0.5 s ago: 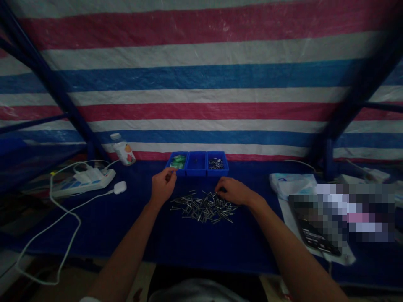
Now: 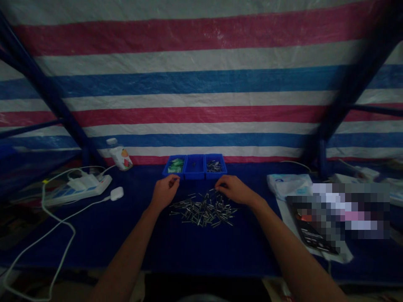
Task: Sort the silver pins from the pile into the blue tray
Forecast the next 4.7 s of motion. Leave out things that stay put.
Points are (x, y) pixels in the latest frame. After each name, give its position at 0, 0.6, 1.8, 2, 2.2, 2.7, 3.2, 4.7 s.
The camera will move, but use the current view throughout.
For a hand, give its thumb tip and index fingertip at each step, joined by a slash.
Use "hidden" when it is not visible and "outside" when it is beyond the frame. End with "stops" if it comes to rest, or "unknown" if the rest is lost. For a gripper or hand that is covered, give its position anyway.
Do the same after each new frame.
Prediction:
silver pin: (212, 190) (205, 181) (195, 188) (196, 187) (198, 185) (197, 186) (202, 188) hidden
left hand: (179, 180)/(180, 179) (186, 182)/(186, 181) (192, 189)/(193, 191) (196, 188)/(196, 189) (197, 188)/(197, 187) (196, 187)/(195, 187) (180, 178)/(187, 178) (181, 192)/(185, 187)
right hand: (217, 187)/(215, 189) (208, 178)/(212, 185) (198, 190)/(199, 190) (198, 185)/(201, 192) (199, 184)/(203, 192) (199, 186)/(198, 188) (202, 181)/(207, 190) (204, 193)/(204, 193)

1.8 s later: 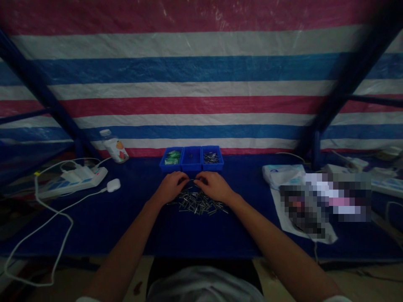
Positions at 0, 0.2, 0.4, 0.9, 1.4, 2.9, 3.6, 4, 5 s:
left hand: (189, 181)/(190, 182) (192, 180)/(193, 180) (194, 180)/(193, 179) (192, 179)/(191, 178) (176, 170)/(183, 170) (178, 183)/(182, 179) (189, 156)/(191, 155) (178, 169)/(178, 168) (191, 181)/(192, 182)
right hand: (194, 182)/(195, 181) (195, 177)/(197, 183) (195, 175)/(199, 184) (195, 177)/(194, 179) (198, 173)/(203, 181) (200, 185)/(200, 184) (206, 184)/(201, 184) (203, 185)/(199, 186) (195, 180)/(193, 176)

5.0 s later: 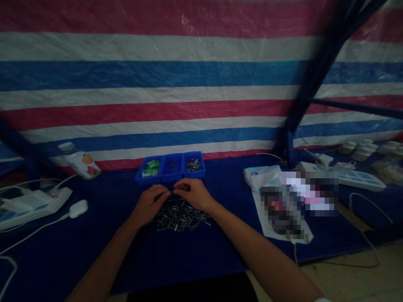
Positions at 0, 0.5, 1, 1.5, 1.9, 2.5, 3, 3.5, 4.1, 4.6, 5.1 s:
silver pin: hidden hidden hidden hidden (174, 187) (188, 170) hidden hidden hidden hidden hidden
silver pin: hidden hidden hidden hidden hidden hidden hidden hidden (172, 193) (171, 188) (186, 178)
left hand: (170, 194)/(172, 194) (166, 187)/(171, 196) (169, 196)/(169, 196) (170, 200)/(172, 201) (170, 197)/(172, 196) (166, 198)/(168, 195) (163, 203)/(170, 198) (170, 196)/(171, 190) (172, 195)/(174, 194) (169, 192)/(172, 195) (166, 190)/(168, 193)
right hand: (174, 191)/(172, 187) (178, 180)/(179, 185) (190, 180)/(186, 180) (182, 193)/(177, 195) (185, 188)/(174, 186) (191, 166)/(193, 175) (186, 184)/(189, 186) (185, 191)/(187, 190) (173, 195)/(171, 195) (174, 186)/(171, 185) (190, 167)/(192, 177)

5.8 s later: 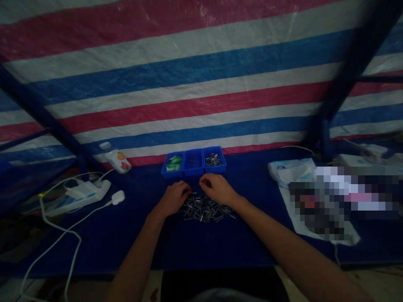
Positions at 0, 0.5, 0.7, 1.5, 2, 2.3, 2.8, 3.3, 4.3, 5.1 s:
silver pin: hidden hidden hidden hidden (194, 185) (193, 186) (192, 182) (210, 165) hidden hidden
left hand: (190, 191)/(191, 194) (192, 190)/(193, 194) (192, 191)/(194, 194) (189, 188)/(194, 190) (191, 186)/(192, 185) (190, 185)/(191, 188) (190, 184)/(193, 186) (183, 193)/(188, 192) (192, 192)/(193, 195) (192, 186)/(189, 179)
right hand: (201, 184)/(199, 186) (197, 191)/(196, 191) (198, 189)/(197, 191) (196, 193)/(196, 192) (200, 183)/(198, 186) (199, 187)/(195, 182) (198, 184)/(190, 179) (211, 162)/(212, 167) (194, 197)/(193, 193) (195, 178)/(197, 185)

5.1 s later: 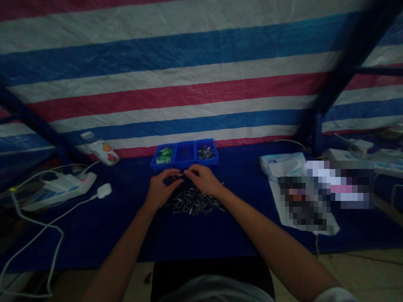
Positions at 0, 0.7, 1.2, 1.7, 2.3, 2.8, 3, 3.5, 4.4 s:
silver pin: hidden hidden (182, 174) (205, 159) hidden hidden hidden hidden hidden
silver pin: hidden hidden hidden hidden hidden hidden (175, 185) (182, 180) (180, 178)
left hand: (181, 179)/(179, 172) (181, 182)/(181, 184) (181, 178)/(180, 177) (176, 177)/(176, 177) (162, 194)/(167, 191) (167, 195)/(171, 191) (169, 190)/(171, 186) (174, 180)/(171, 172) (175, 180)/(176, 179)
right hand: (185, 171)/(187, 178) (194, 165)/(194, 169) (186, 171)/(189, 178) (208, 152)/(205, 159) (186, 194)/(185, 192) (184, 187)/(184, 185) (180, 187)/(183, 186) (185, 175)/(189, 184) (183, 174)/(186, 179)

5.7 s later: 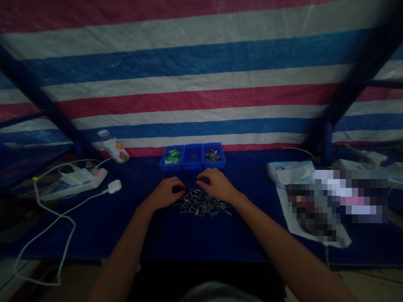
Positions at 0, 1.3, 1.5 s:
silver pin: hidden (198, 169) (206, 159)
right hand: (197, 181)/(196, 179) (204, 167)/(198, 164) (211, 158)/(209, 159)

